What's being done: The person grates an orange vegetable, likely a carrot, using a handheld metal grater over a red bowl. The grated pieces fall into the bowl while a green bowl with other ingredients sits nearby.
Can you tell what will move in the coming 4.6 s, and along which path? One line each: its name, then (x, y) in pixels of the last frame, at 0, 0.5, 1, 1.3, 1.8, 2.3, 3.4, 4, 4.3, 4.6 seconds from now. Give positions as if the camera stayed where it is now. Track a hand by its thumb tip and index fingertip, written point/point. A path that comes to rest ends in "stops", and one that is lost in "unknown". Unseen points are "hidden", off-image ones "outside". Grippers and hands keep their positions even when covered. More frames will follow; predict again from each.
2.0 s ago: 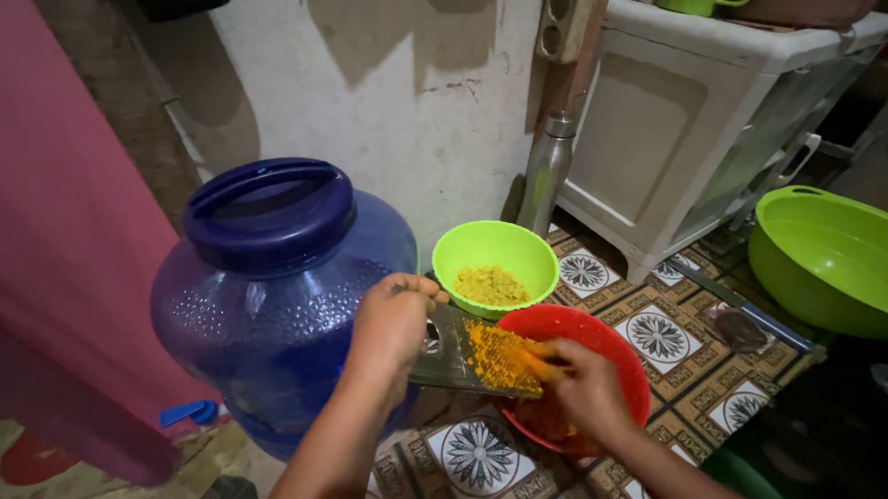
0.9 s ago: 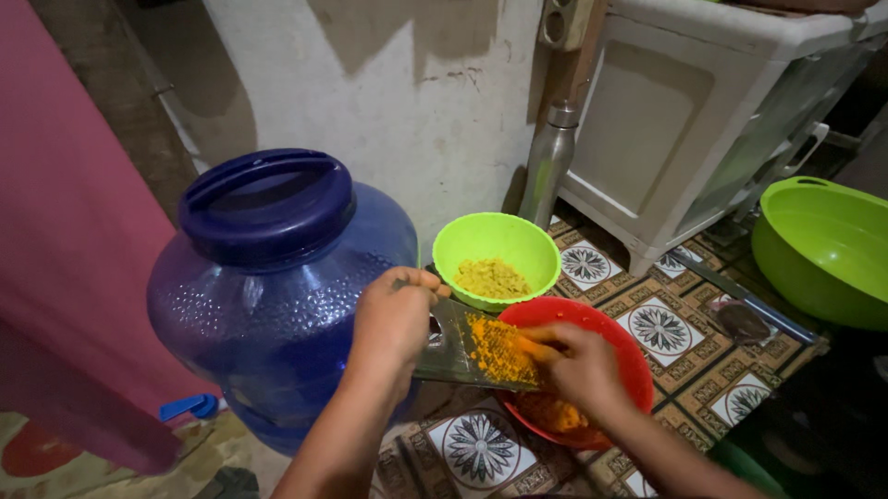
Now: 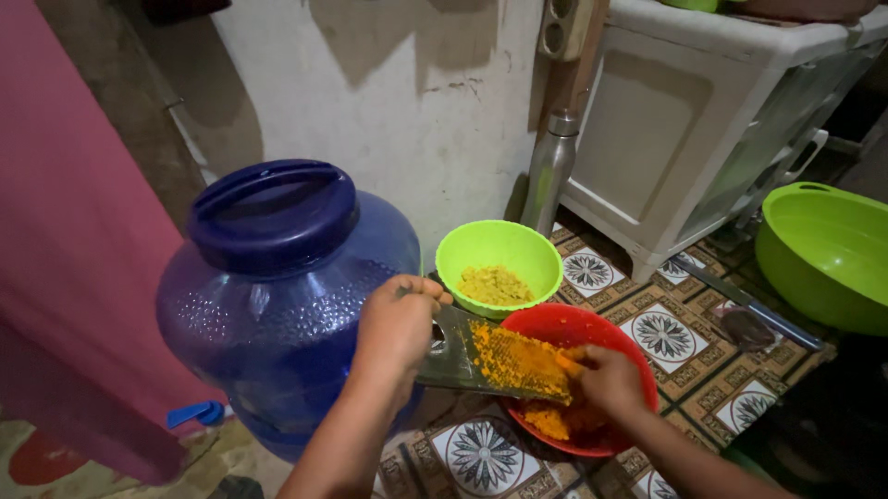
flat metal grater: (488, 356) (488, 354) (487, 354) (473, 349) (471, 349) (491, 336) (477, 333) (493, 339) (488, 338) (506, 350)
orange vegetable piece: (569, 365) (563, 363) (566, 362) (506, 345) (517, 346) (512, 308) (509, 339) (546, 361) (529, 358) (562, 369)
left hand: (431, 304)/(442, 293) (432, 302)/(443, 292) (434, 304)/(443, 292) (432, 304)/(445, 292) (431, 304)/(442, 290) (471, 285)/(471, 271) (429, 279)/(442, 261) (429, 282)/(434, 274) stops
right hand: (555, 358)/(555, 352) (553, 356)/(552, 352) (560, 360)/(555, 349) (517, 353)/(507, 339) (527, 353)/(518, 340) (520, 318)/(511, 312) (522, 346)/(514, 332) (550, 359)/(540, 348) (541, 362)/(534, 351) (557, 366)/(555, 360)

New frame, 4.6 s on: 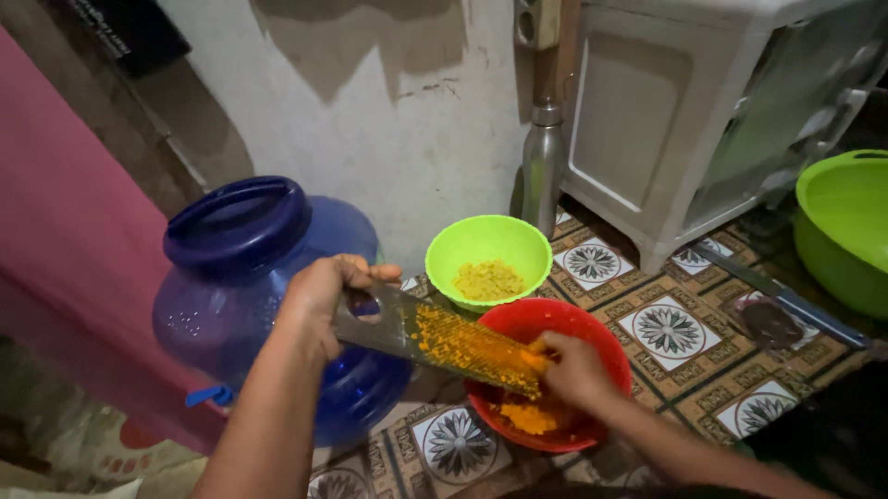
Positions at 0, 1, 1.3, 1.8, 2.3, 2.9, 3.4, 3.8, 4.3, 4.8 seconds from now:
flat metal grater: (441, 338) (440, 334) (441, 330) (426, 329) (416, 326) (408, 325) (407, 322) (424, 327) (435, 319) (420, 316)
orange vegetable piece: (534, 360) (577, 311) (562, 307) (486, 322) (475, 331) (443, 322) (445, 320) (529, 361) (530, 349) (471, 319)
red plastic bowl: (548, 374) (541, 366) (525, 370) (516, 359) (516, 359) (516, 359) (516, 359) (515, 356) (518, 351) (519, 348)
left hand: (365, 278)/(366, 269) (363, 268)/(362, 261) (365, 257)/(385, 261) (350, 262)/(365, 259) (349, 266)/(366, 264) (350, 263)/(364, 263) (349, 263)/(363, 260) (348, 272)/(353, 261) (358, 255)/(364, 252) (353, 254)/(359, 250)
right hand: (528, 357)/(528, 351) (591, 343)/(557, 318) (576, 335)/(542, 314) (482, 323)/(477, 315) (471, 331)/(470, 323) (441, 329)/(438, 323) (446, 325)/(442, 318) (527, 365)/(527, 351) (538, 356)/(530, 333) (467, 322)/(468, 313)

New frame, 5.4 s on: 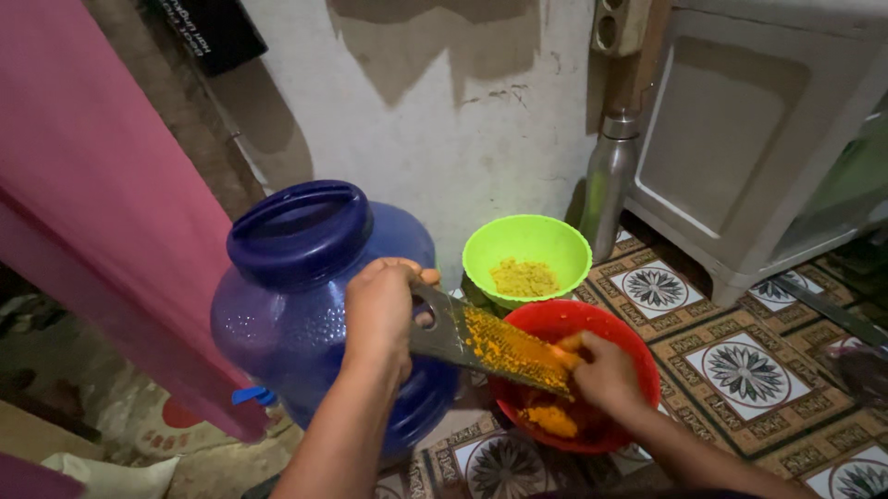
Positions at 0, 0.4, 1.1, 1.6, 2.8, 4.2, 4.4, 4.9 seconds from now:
flat metal grater: (488, 341) (480, 339) (486, 341) (480, 336) (469, 339) (493, 329) (478, 322) (468, 324)
orange vegetable piece: (563, 358) (531, 341) (562, 355) (538, 336) (501, 335) (568, 365) (517, 344) (497, 341)
left hand: (410, 273)/(420, 265) (408, 273)/(418, 265) (408, 272)/(418, 266) (408, 271)/(418, 265) (418, 273)/(428, 268) (411, 257)/(413, 243) stops
right hand: (553, 348)/(557, 342) (538, 345)/(533, 333) (555, 350)/(557, 342) (539, 337)/(533, 325) (510, 345)/(508, 335) (571, 366)/(561, 345) (543, 355)/(519, 333) (520, 350)/(502, 333)

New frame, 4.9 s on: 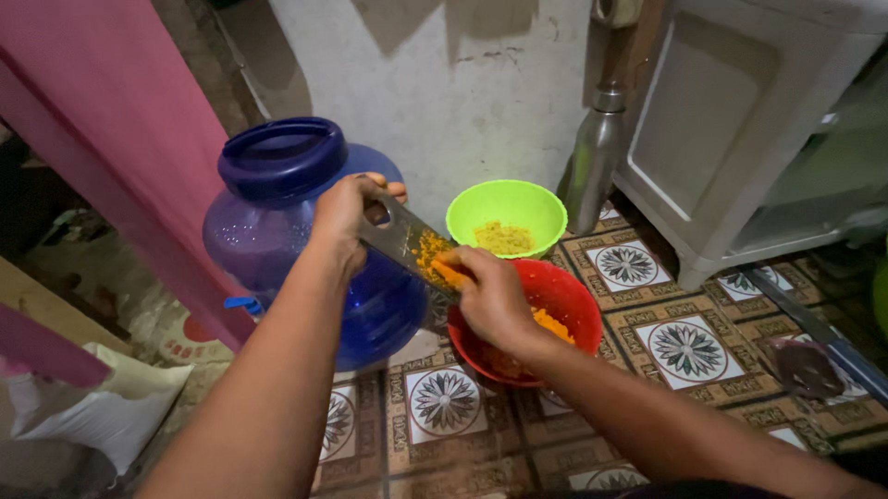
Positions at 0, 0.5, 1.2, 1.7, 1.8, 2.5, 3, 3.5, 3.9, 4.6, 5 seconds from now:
flat metal grater: (423, 252) (421, 251) (431, 260) (439, 256) (442, 258) (426, 245) (426, 244) (448, 254) (435, 233) (444, 238) (432, 234)
orange vegetable piece: (448, 272) (443, 275) (485, 299) (495, 292) (518, 307) (461, 259) (473, 265) (529, 304) (459, 231) (496, 269) (455, 235)
left hand: (377, 192)/(379, 179) (381, 193)/(385, 182) (380, 197)/(384, 186) (380, 184)/(388, 176) (379, 188)/(384, 176) (384, 179)/(394, 174) (382, 179)/(395, 172) (405, 171)/(412, 163) (405, 157)/(411, 151) (409, 164)/(412, 154) (406, 166)/(407, 156)
right hand: (468, 283)/(453, 265) (472, 286)/(452, 265) (493, 302)/(479, 282) (498, 290)/(490, 276) (506, 296)/(509, 288) (473, 267)/(463, 250) (478, 274)/(472, 263) (530, 308)/(526, 299) (469, 245)/(465, 231) (492, 271)/(494, 266) (467, 247)/(461, 230)

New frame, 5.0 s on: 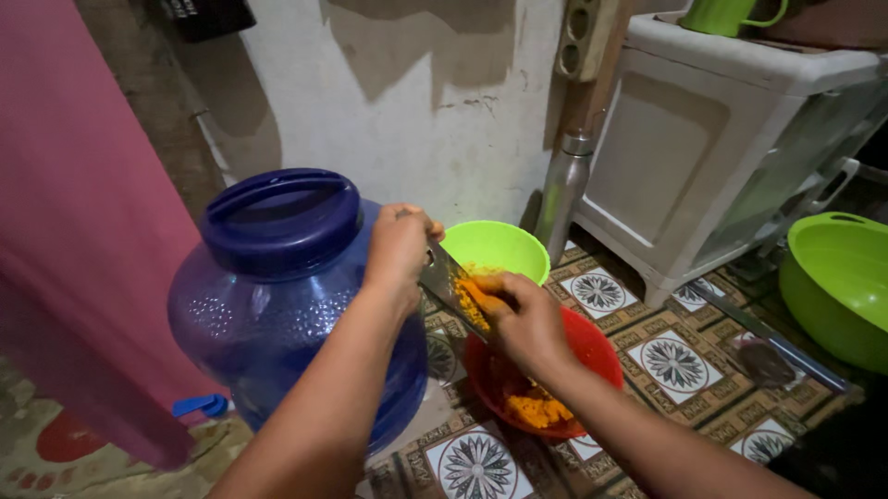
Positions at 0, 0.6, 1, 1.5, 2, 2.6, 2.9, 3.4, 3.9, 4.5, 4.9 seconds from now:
flat metal grater: (461, 297) (467, 300) (455, 289) (458, 291) (462, 293) (459, 290) (477, 306) (478, 308) (477, 307) (467, 297) (477, 305)
orange vegetable piece: (479, 294) (505, 319) (472, 302) (480, 311) (491, 319) (486, 310) (529, 344) (531, 349) (532, 348) (503, 323) (530, 347)
right hand: (493, 306)/(484, 289) (500, 320)/(497, 312) (491, 312)/(477, 293) (502, 325)/(490, 307) (505, 330)/(498, 318) (497, 319)/(487, 301) (526, 342)/(523, 335) (530, 349)/(529, 344) (532, 349)/(530, 341) (501, 321)/(496, 315) (522, 340)/(522, 337)

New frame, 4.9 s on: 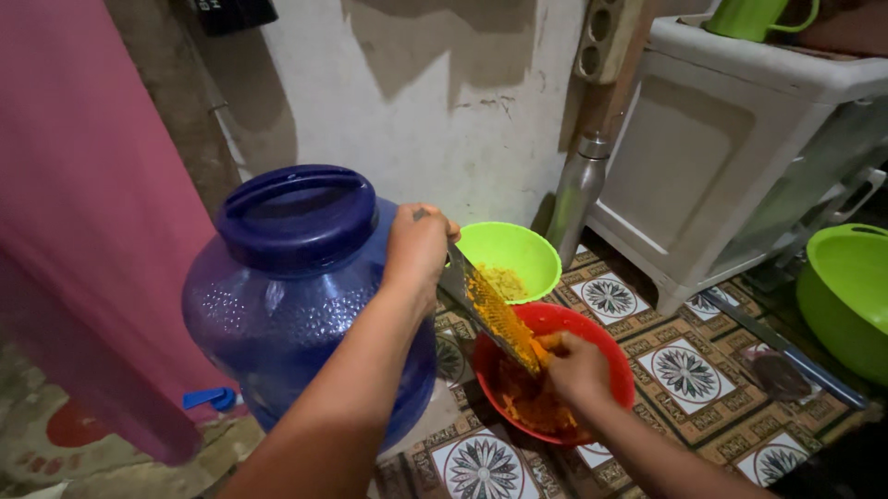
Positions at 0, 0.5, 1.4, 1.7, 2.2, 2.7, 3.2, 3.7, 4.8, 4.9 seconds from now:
orange vegetable piece: (541, 351) (543, 351) (532, 342) (509, 324) (514, 328) (520, 332) (531, 344) (531, 339) (512, 323) (503, 317)
right hand: (534, 344)/(534, 341) (537, 351)/(534, 345) (527, 339)/(529, 331) (517, 334)/(509, 319) (524, 331)/(512, 313) (522, 335)/(518, 324) (525, 342)/(528, 340) (526, 339)/(528, 338) (522, 332)/(518, 322) (522, 332)/(510, 312)

